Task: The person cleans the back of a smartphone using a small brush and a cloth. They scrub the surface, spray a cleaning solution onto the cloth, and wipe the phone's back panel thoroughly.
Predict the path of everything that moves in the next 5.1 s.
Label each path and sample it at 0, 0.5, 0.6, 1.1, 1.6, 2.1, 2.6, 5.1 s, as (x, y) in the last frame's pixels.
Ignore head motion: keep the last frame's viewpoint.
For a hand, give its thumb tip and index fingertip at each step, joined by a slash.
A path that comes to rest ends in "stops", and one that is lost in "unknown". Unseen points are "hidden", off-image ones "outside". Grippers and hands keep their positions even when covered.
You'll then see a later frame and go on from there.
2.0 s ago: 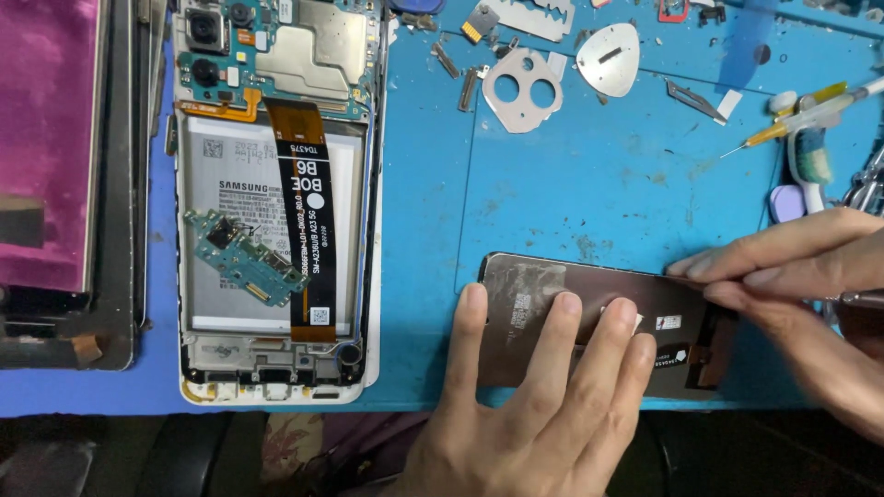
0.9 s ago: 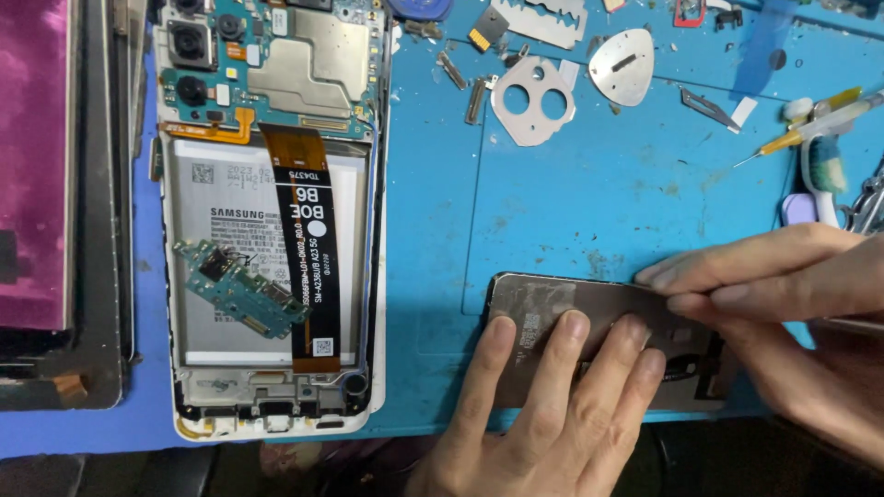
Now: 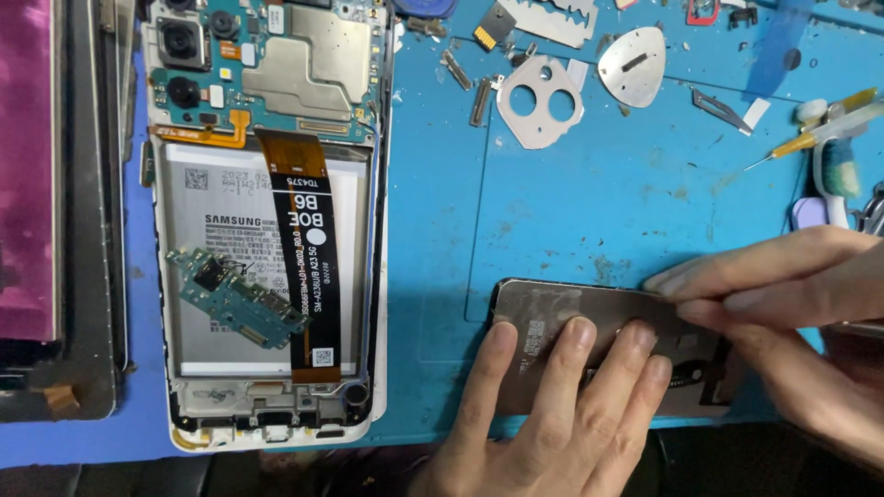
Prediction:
phone display panel with silver back: (613, 351) (608, 351) (608, 352) (609, 363) (606, 367) (607, 372) (606, 373) (655, 478)
thin metal spatula tool: (843, 326) (817, 320) (826, 324) (784, 327) (777, 313) (773, 322) hidden hidden
left hand: (625, 393)/(665, 358) (628, 390)/(659, 356) (628, 395)/(657, 355) (643, 408)/(654, 355) (638, 411)/(658, 355) (633, 416)/(637, 373) (635, 416)/(639, 372) outside/(478, 494)
right hand: (720, 310)/(719, 322) (697, 314)/(691, 320) (706, 321)/(690, 322) (688, 317)/(654, 306) (678, 312)/(652, 314) (646, 317)/(626, 317) (648, 305)/(631, 305) unknown

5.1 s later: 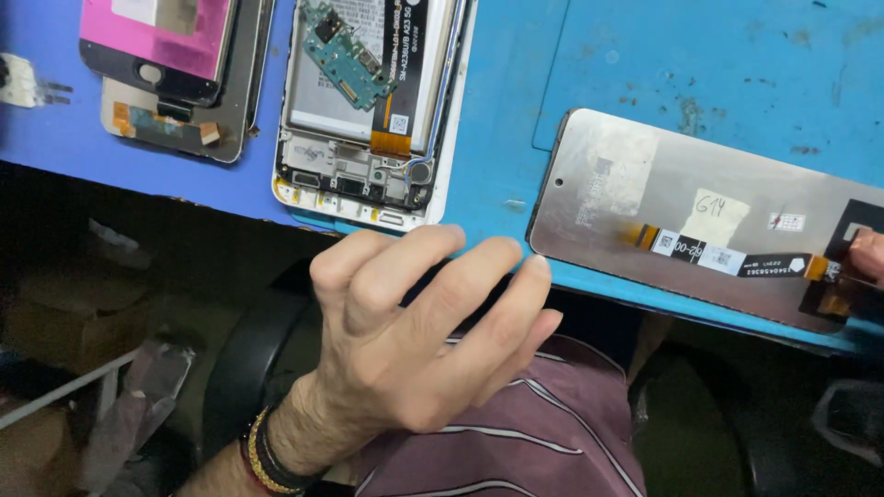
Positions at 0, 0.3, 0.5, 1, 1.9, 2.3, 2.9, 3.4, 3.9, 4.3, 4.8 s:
phone display panel with silver back: (704, 221) (704, 221) (704, 221) (694, 235) (685, 228) (688, 221) (686, 217) (682, 216) (678, 212) stops
thin metal spatula tool: hidden (881, 312) outside outside outside hidden hidden hidden (841, 164) (858, 150) (830, 150)
left hand: (553, 297)/(544, 267) (563, 294)/(579, 282) (681, 324)/(701, 271) (697, 271)/(694, 258) (694, 262)/(684, 251) (709, 252)/(690, 246) (697, 245)/(681, 248) (690, 242)/(679, 236) (685, 237)/(670, 235) (686, 242)/(669, 240) (680, 239)/(669, 230)

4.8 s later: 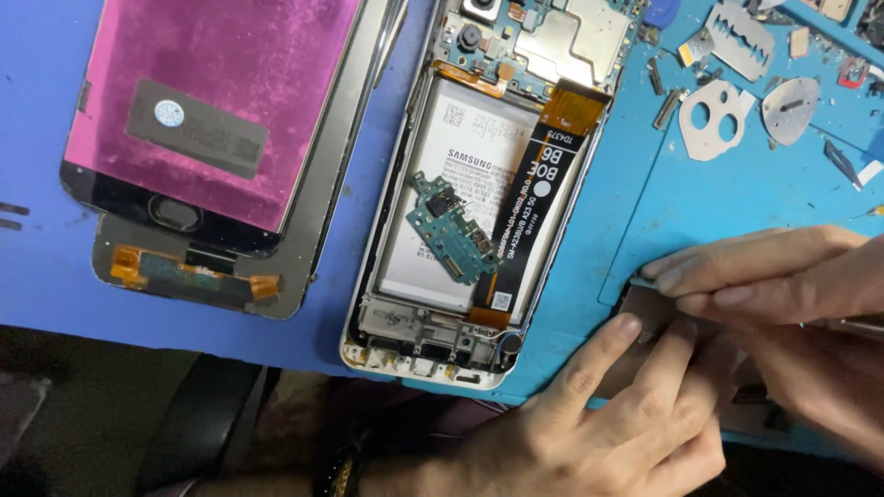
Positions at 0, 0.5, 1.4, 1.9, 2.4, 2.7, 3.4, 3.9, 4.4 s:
phone display panel with silver back: (707, 359) (718, 356) (866, 384) (749, 471) (718, 450) (707, 428) (687, 410) stops
thin metal spatula tool: (831, 323) outside outside (845, 376) outside outside (880, 378) (874, 379) (870, 378)
left hand: (709, 389)/(702, 381) (697, 381)/(709, 378) outside outside (726, 489)/(788, 461) (747, 464)/(773, 422) (705, 422)/(738, 411) (711, 413)/(741, 407) (703, 408)/(736, 404)
right hand: (708, 316)/(708, 327) (784, 374)/(832, 262) outside (831, 453)/(796, 374) outside (829, 394)/(830, 363) (800, 367)/(832, 354) (805, 366)/(842, 362) (802, 371)/(834, 363)

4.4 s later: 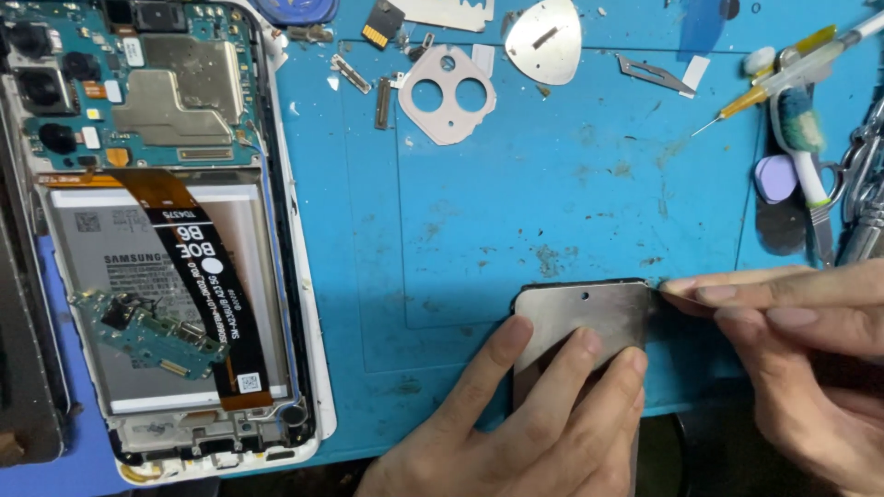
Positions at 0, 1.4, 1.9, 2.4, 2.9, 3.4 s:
thin metal spatula tool: (826, 315) (804, 329) (809, 333) (819, 316) (812, 310) (825, 314)
left hand: (601, 404)/(632, 397) (608, 420)/(629, 415) (603, 423)/(638, 412) (609, 426)/(635, 415) (613, 417)/(634, 413) (611, 414)/(635, 412)
right hand: (745, 316)/(779, 303) (726, 323)/(766, 285) (723, 324)/(768, 291) (725, 286)/(727, 298) (726, 289)/(723, 298) (757, 298)/(773, 284)

